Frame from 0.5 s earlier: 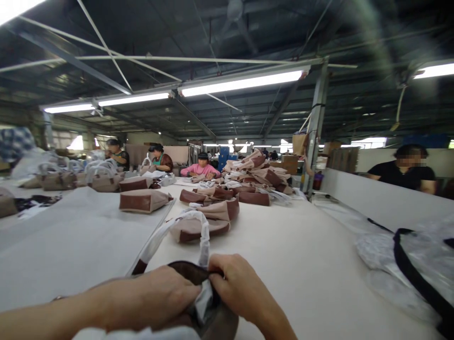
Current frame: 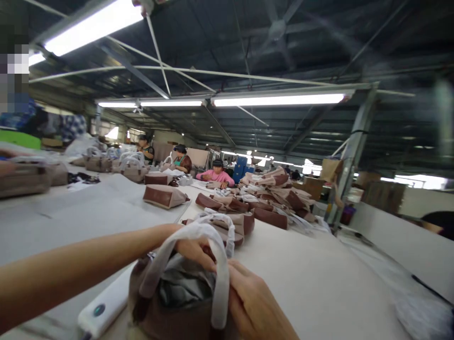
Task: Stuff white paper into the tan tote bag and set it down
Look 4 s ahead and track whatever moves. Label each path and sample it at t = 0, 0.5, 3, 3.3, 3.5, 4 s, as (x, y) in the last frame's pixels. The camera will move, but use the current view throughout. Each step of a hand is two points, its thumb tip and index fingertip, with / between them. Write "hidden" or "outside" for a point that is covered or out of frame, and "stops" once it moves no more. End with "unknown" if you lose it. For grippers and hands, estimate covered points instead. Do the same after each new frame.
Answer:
tan tote bag with wrapped handles: (181, 302) (162, 296) (155, 276) (145, 277) (155, 268) (168, 271)
white stuffing paper: (183, 283) (181, 269) hidden hidden hidden hidden
left hand: (214, 268)/(216, 270) (155, 298)/(150, 300) (188, 276)/(174, 279) (163, 248)/(161, 251) (152, 226)/(161, 228) (163, 220)/(172, 237)
right hand: (226, 286)/(213, 288) (193, 297)/(185, 270) unknown

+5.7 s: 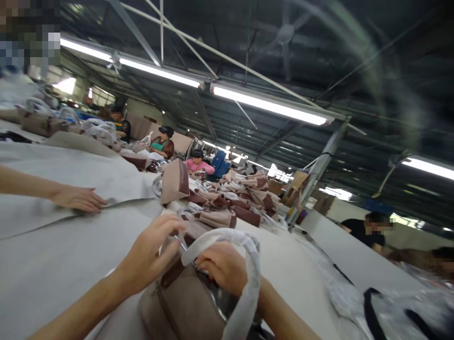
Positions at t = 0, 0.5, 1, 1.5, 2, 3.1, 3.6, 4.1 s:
tan tote bag with wrapped handles: (192, 302) (210, 311) (211, 318) (202, 300) (197, 294) (208, 288) (221, 262) (215, 301)
white stuffing paper: hidden (217, 296) (225, 315) hidden hidden hidden hidden hidden
left hand: (179, 241)/(184, 232) (204, 251)/(198, 260) (202, 252)/(196, 264) (194, 273)/(188, 264) (195, 230)/(192, 245) (186, 218)/(182, 222) (178, 221)/(171, 228) (220, 240)/(229, 218)
right hand: (202, 266)/(199, 276) outside outside (222, 277)/(210, 281) (199, 267)/(197, 265) (269, 317)/(258, 315) unknown

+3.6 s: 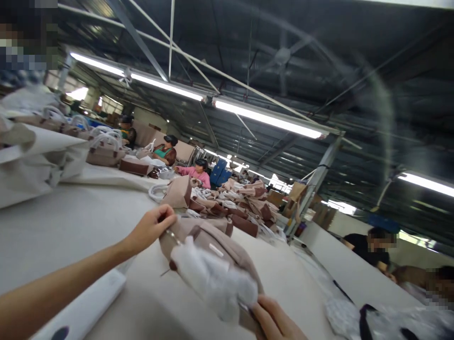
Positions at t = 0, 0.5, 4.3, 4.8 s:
tan tote bag with wrapped handles: (213, 264) outside stops
flat tan tote bag with brown base: hidden hidden (194, 231) (207, 258)
left hand: (175, 224)/(168, 230) (213, 242)/(222, 222) (101, 257)/(116, 247) (100, 257)/(113, 249)

